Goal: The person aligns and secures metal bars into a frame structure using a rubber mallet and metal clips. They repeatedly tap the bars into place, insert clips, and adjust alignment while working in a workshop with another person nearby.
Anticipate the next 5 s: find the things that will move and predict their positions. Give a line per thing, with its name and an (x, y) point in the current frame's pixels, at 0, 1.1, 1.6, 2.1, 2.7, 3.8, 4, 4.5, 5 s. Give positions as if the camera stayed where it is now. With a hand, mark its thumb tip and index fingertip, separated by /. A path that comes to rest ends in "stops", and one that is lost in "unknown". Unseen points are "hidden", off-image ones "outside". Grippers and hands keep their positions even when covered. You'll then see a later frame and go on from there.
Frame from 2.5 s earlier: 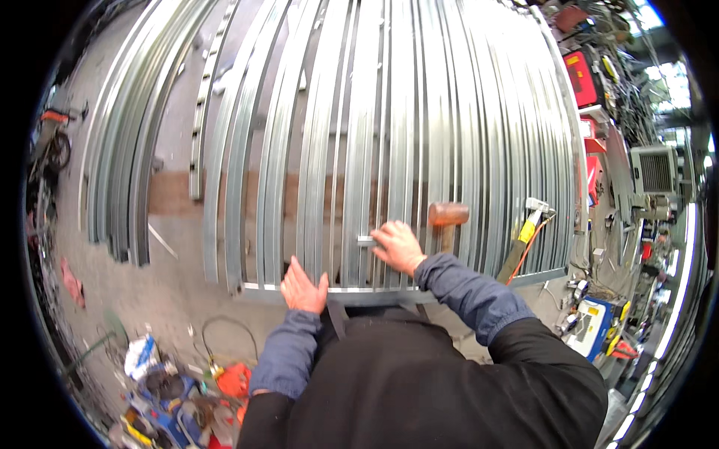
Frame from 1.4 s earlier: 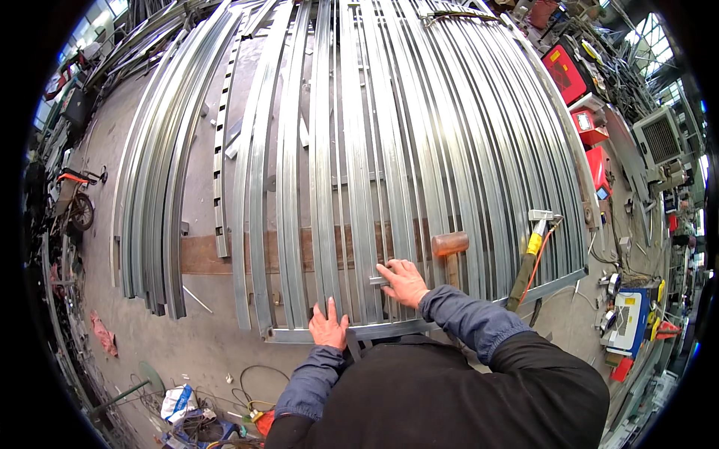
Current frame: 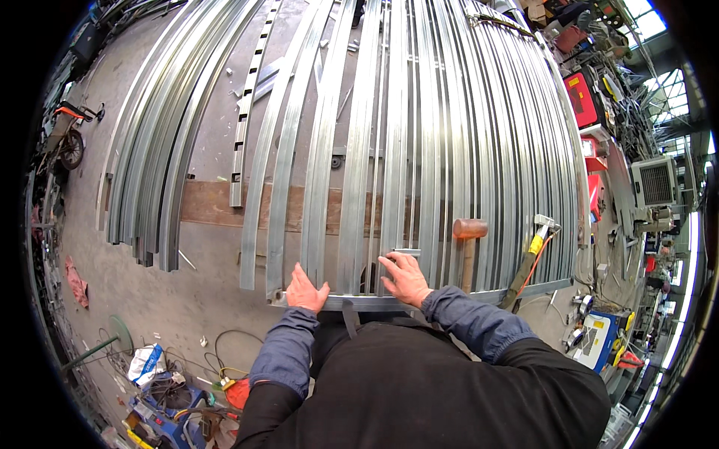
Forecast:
long narrow metal bar: (263, 135) (263, 135) (263, 135) (280, 99) (295, 89) (333, 103) (338, 111) (343, 120) (344, 121)
left hand: (325, 285)/(296, 263) (319, 284)/(290, 264) (307, 281)/(280, 258) (264, 269)/(254, 260) (296, 275)/(297, 261) (322, 291)/(325, 273) (332, 278)/(334, 262) (337, 274)/(337, 261) (330, 272)/(329, 261)
right hand: (386, 280)/(382, 258) (389, 281)/(388, 259) (395, 280)/(394, 259) (364, 293)/(366, 271) (271, 192)/(274, 196) (308, 211)/(311, 209) (317, 209)/(321, 206) (364, 297)/(366, 280) (416, 296)/(418, 286)

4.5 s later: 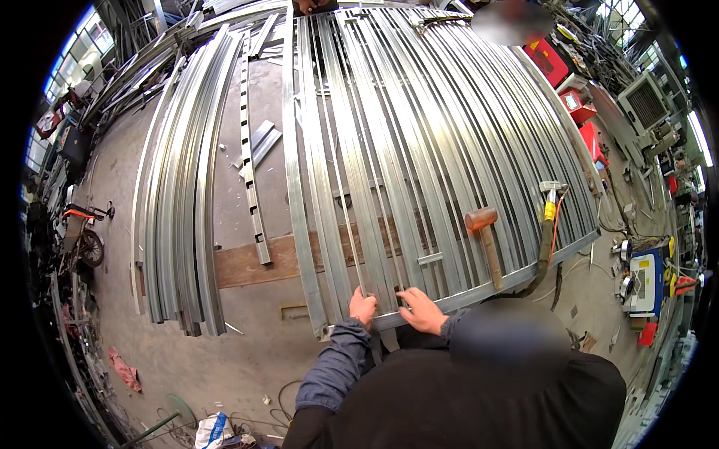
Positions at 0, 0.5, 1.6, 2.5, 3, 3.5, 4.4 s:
left hand: (374, 297)/(370, 287) (368, 298)/(364, 289) (372, 304)/(359, 286) (369, 304)/(355, 285) (370, 310)/(353, 285) (375, 310)/(375, 294) (373, 311)/(376, 303)
right hand: (402, 308)/(400, 293) (451, 295)/(450, 285) (457, 285)/(461, 283) (449, 298)/(454, 294) (448, 303)/(455, 307) (453, 294)/(454, 302) (452, 292)/(455, 301)

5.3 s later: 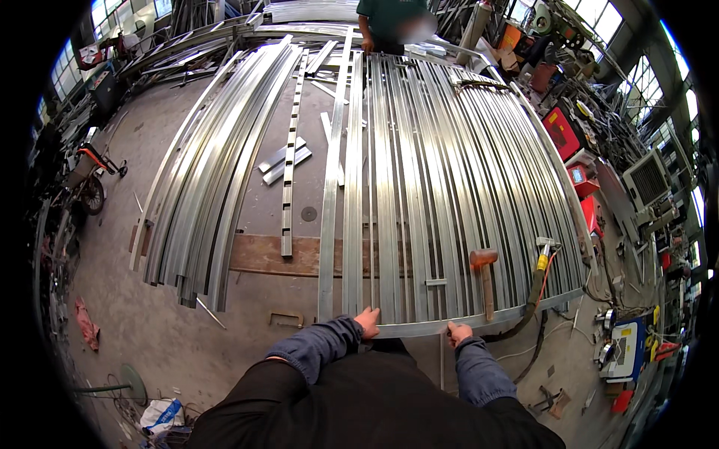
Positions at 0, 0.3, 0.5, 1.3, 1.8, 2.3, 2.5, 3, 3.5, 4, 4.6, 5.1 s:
left hand: (378, 319)/(378, 318) (380, 320)/(381, 319) (373, 324)/(378, 315) (380, 322)/(378, 321) (375, 324)/(380, 317) (376, 322)/(377, 319) (377, 324)/(379, 319) (344, 307)/(338, 284) (352, 306)/(338, 282) (347, 303)/(335, 283) stops

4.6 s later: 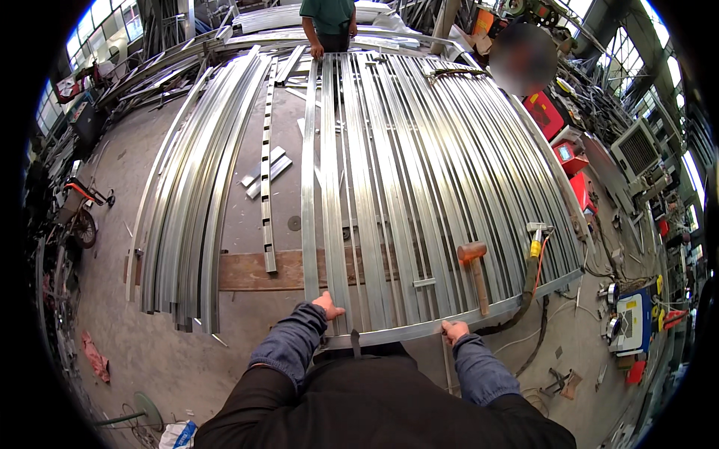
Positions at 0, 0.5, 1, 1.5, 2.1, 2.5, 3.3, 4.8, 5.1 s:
left hand: (344, 310)/(326, 295) (342, 311)/(325, 297) (342, 312)/(326, 297) (341, 311)/(325, 297) (341, 311)/(325, 298) (341, 311)/(325, 297) (340, 311)/(326, 297) (337, 267)/(320, 246) (339, 271)/(320, 251)

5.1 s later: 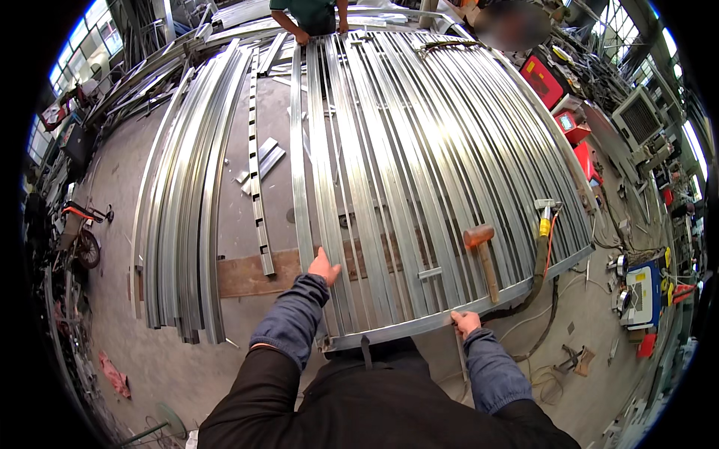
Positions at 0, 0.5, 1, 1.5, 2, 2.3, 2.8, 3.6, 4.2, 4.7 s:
left hand: (339, 267)/(318, 248) (337, 270)/(332, 253) (338, 271)/(330, 257) (356, 323)/(327, 306) (360, 325)/(323, 303) (359, 326)/(322, 304) (358, 325)/(322, 304) (362, 338)/(335, 315) (360, 344)/(340, 315) (339, 393)/(324, 383)

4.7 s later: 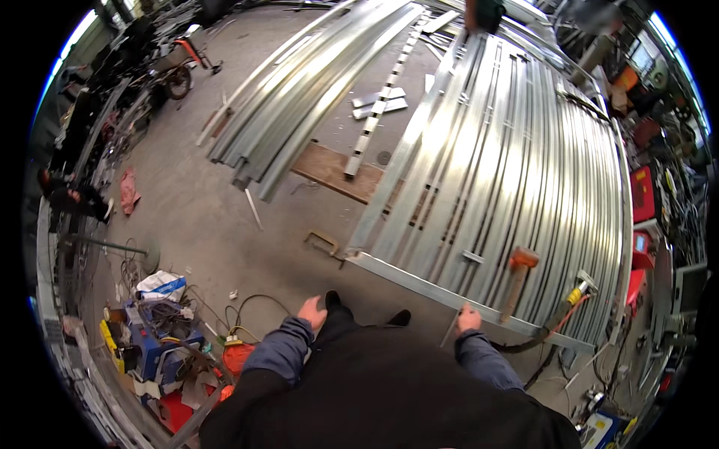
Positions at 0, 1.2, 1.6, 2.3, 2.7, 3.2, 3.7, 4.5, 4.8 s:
left hand: (325, 310)/(318, 296) (152, 268)/(153, 267) (151, 218)/(153, 221) (165, 118)/(167, 120) (204, 75)/(206, 76) (269, 3)/(276, 1) (302, 4)/(307, 6) outside outside
right hand: (468, 303)/(464, 311) (197, 168)/(200, 172) (202, 133)/(207, 124) (209, 74)/(215, 73) (254, 28)/(258, 31) (315, 15)/(320, 19) outside outside outside

